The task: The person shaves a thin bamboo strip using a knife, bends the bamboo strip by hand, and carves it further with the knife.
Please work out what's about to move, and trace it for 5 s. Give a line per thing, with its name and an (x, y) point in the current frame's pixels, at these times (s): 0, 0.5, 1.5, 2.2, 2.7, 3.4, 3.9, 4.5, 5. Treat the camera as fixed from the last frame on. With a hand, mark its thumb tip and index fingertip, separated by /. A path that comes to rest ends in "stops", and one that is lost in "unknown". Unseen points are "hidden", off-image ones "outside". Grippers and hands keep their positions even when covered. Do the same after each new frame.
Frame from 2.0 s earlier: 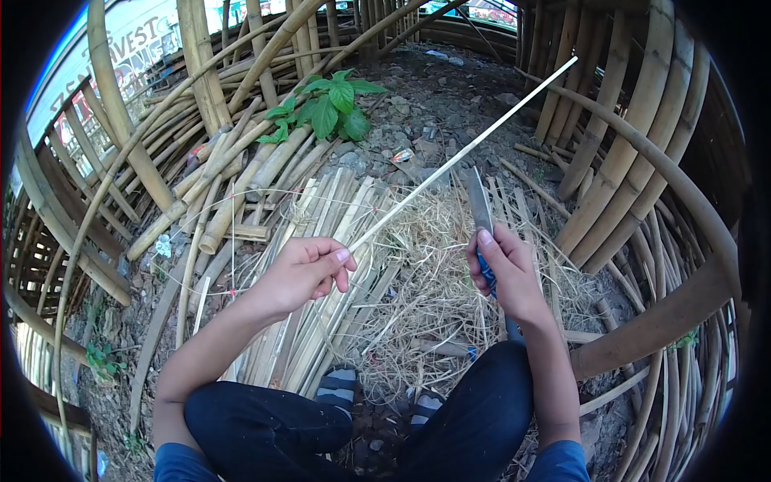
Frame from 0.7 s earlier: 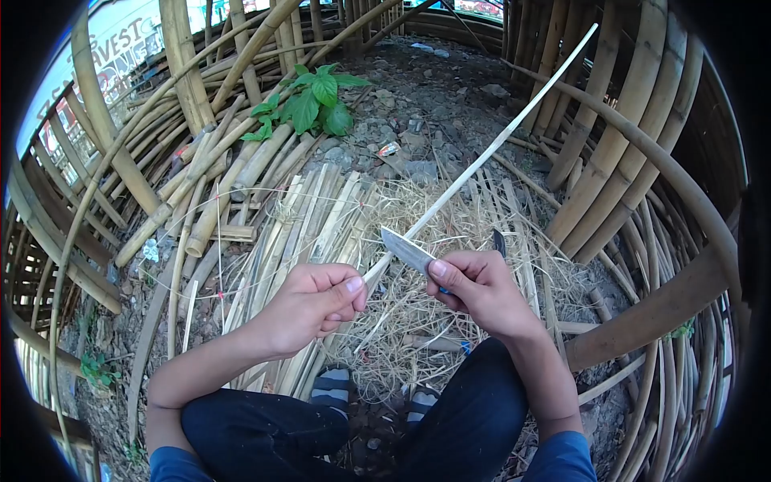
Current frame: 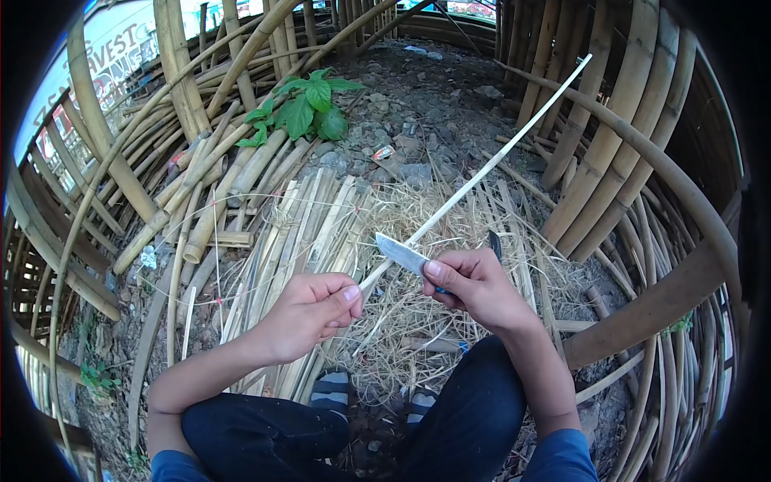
thin bamboo strip: (471, 183) (446, 203) (458, 203) (464, 207) (456, 198) (484, 193) (454, 192) (488, 207) (494, 216)
knife with blue handle: (423, 266) (470, 231) (435, 258) (399, 271) (425, 261) (375, 286) (433, 239) (386, 283) (393, 284)
left hand: (354, 290)/(357, 317) (328, 304)/(330, 328) (336, 306)/(334, 334) (354, 303)/(352, 327) (338, 298)/(333, 332) (366, 300)/(375, 300) (351, 293)/(356, 284) (373, 303)/(381, 302) (371, 303)/(377, 301)
right hand: (427, 265)/(425, 292) (474, 229)/(466, 257) (439, 255)/(436, 283) (404, 266)/(406, 296) (428, 258)/(427, 289) (377, 282)/(382, 309) (440, 237)/(435, 268) (391, 281)/(395, 308) (399, 282)/(403, 306)

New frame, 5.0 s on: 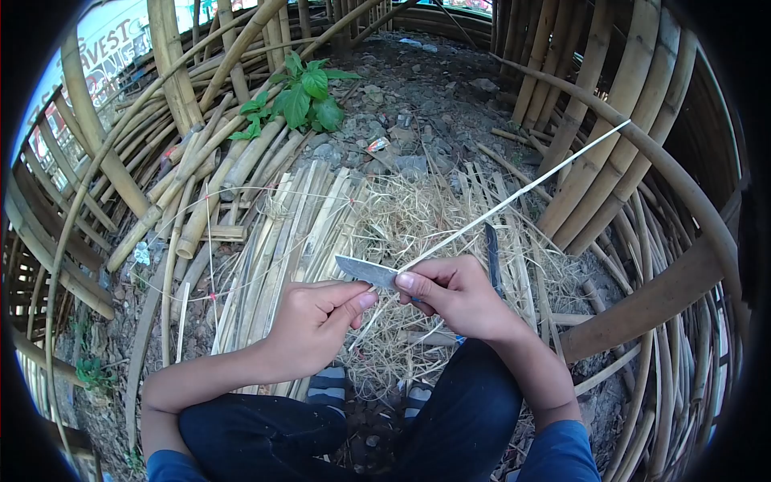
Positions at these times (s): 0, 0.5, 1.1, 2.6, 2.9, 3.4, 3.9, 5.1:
thin bamboo strip: (496, 208) (495, 204) (473, 198) (492, 200) (475, 202) (465, 215) (484, 198) (456, 173)
knife with blue handle: (393, 278) (401, 276) (431, 257) (408, 279) (442, 246) (486, 215) (456, 229) (511, 211)
left hand: (371, 299)/(377, 296) (365, 298)/(370, 294) (343, 295)/(353, 295) (351, 307)/(360, 318) (342, 305)/(347, 323) (332, 312)/(337, 324) (395, 283)/(400, 288) (356, 277)/(359, 294)
right hand: (399, 277)/(404, 301) (408, 273)/(412, 295) (437, 253)/(436, 274) (389, 290)/(425, 286) (424, 260)/(453, 266) (481, 218)/(478, 241) (449, 230)/(439, 247) (504, 216)/(495, 229)

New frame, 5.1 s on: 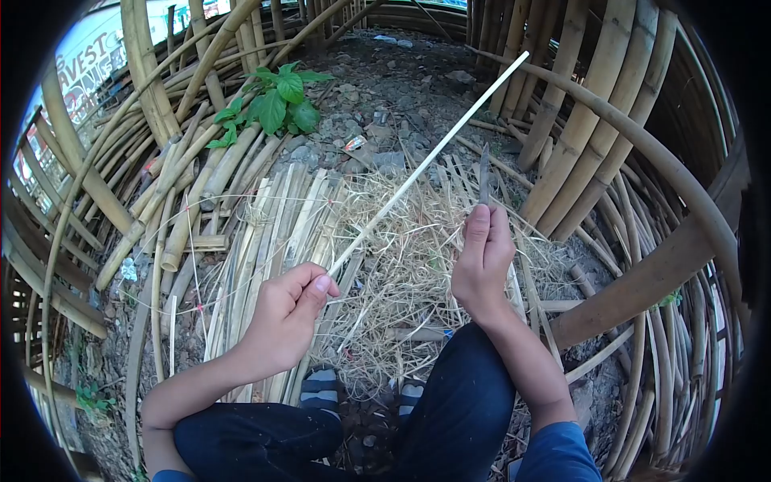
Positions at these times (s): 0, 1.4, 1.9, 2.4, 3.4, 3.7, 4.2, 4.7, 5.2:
thin bamboo strip: (423, 167) (411, 219) (399, 241) (359, 209) (430, 181) (439, 189) (419, 195) (434, 199) (433, 203)
knife with blue handle: (484, 202) (455, 213) (481, 201) (505, 207) (394, 257) (395, 258) (450, 214) (403, 255) (423, 243)
left hand: (327, 281)/(333, 298) (320, 303)/(319, 323) (294, 318)/(294, 336) (255, 313)/(262, 334) (350, 300)/(356, 290) (352, 306)/(359, 295) (333, 306)/(342, 299) (350, 309)/(356, 298) (344, 309)/(348, 302)
right hand: (476, 208)/(469, 222) (446, 212)/(465, 227) (481, 203)/(492, 221) (503, 200)/(503, 221) (376, 265)/(414, 264) (378, 267)/(418, 265) (437, 221)/(458, 235) (387, 260)/(423, 263) (408, 248)/(440, 251)

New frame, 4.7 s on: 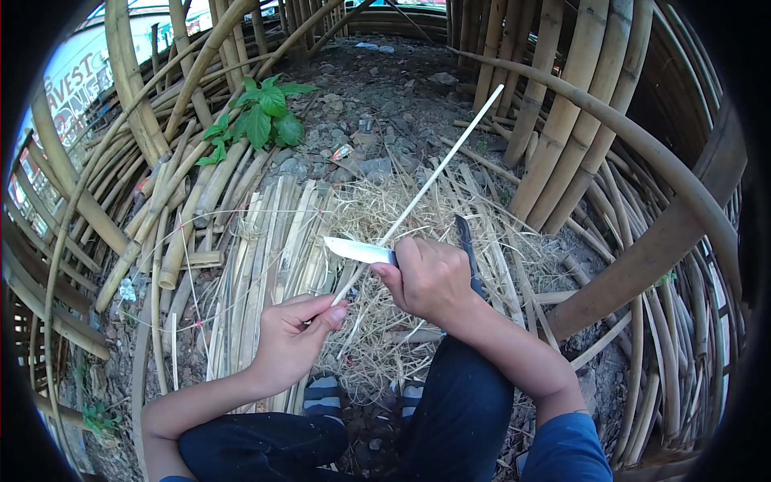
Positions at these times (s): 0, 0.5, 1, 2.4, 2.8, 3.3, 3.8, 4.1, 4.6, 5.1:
thin bamboo strip: (414, 201) (413, 205) (412, 214) (407, 229) (409, 229) (402, 238) (395, 250) (385, 257) (368, 244) (398, 259)
knife with blue handle: (388, 257) (406, 244) (394, 253) (442, 223) (435, 229) (436, 226) (460, 210) (469, 210) (496, 208) (493, 204)
left hand: (341, 312)/(346, 301) (335, 312)/(339, 306) (330, 319)/(336, 317) (316, 327)/(321, 322) (311, 323)/(317, 320) (307, 328)/(313, 324) (296, 333)/(301, 333) (283, 339)/(288, 341) (253, 338)/(259, 341) (299, 330)/(303, 329)
right hand: (373, 263)/(408, 263) (392, 250)/(424, 250) (383, 260)/(411, 261) (434, 228)/(450, 240) (428, 231)/(449, 240) (429, 233)/(449, 242) (462, 215)/(472, 231) (470, 214)/(481, 230) (495, 207)/(497, 224) (468, 190)/(454, 201)

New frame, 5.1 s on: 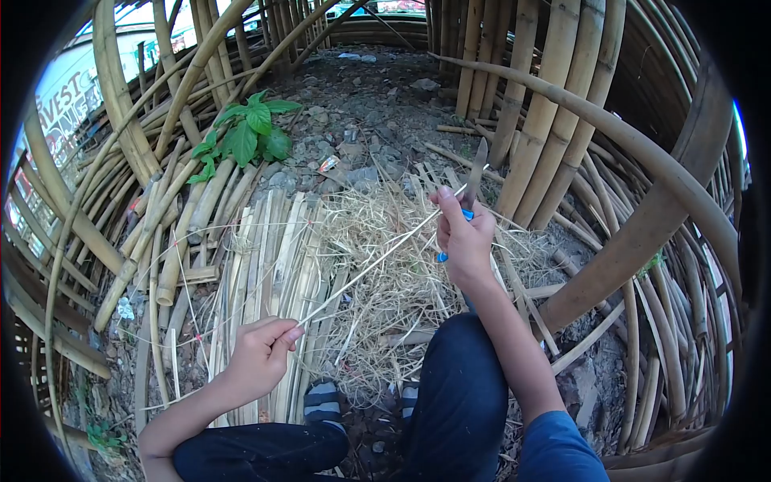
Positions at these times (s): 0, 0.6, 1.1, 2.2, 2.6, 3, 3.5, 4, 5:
thin bamboo strip: (382, 258) (407, 233) (390, 211) (363, 231) (358, 247) (347, 251) (368, 219) (372, 214) (359, 233)
knife with blue handle: (469, 201) (455, 197) (354, 265) (412, 217) (428, 210) (443, 198) (347, 271) (348, 266) (395, 229)
left hand: (294, 331)/(298, 330) (329, 304)/(332, 300) (325, 293)/(327, 290) (294, 309)/(297, 308) (285, 324)/(289, 321) (274, 329)/(277, 327) (300, 302)/(308, 303) (310, 299)/(316, 301) (291, 315)/(297, 318)
right hand: (443, 189)/(432, 201) (447, 194)/(430, 216) (345, 274)/(369, 271) (404, 222)/(422, 236) (424, 212)/(437, 228) (446, 200)/(453, 218) (338, 280)/(361, 275) (338, 277)/(366, 276) (387, 235)/(407, 242)

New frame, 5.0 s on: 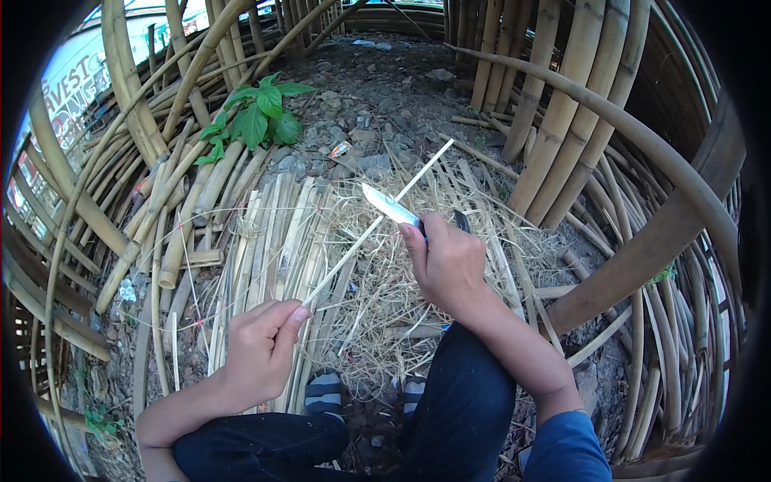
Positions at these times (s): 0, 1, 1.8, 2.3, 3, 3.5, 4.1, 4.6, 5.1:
thin bamboo strip: (376, 224) (386, 224) (384, 227) (370, 250) (379, 236) (361, 254) (381, 212) (400, 201) (399, 207)
knife with blue handle: (413, 222) (358, 265) (401, 230) (425, 210) (390, 242) (434, 207) (341, 297) (346, 288) (337, 292)
left hand: (298, 311)/(304, 313) (310, 304)/(321, 320) (308, 313)/(318, 331) (289, 330)/(299, 349) (298, 316)/(307, 338) (278, 335)/(287, 356) (305, 304)/(312, 319) (318, 295)/(320, 318) (321, 300)/(328, 308)
right hand: (405, 228)/(425, 236) (348, 274)/(378, 271) unknown

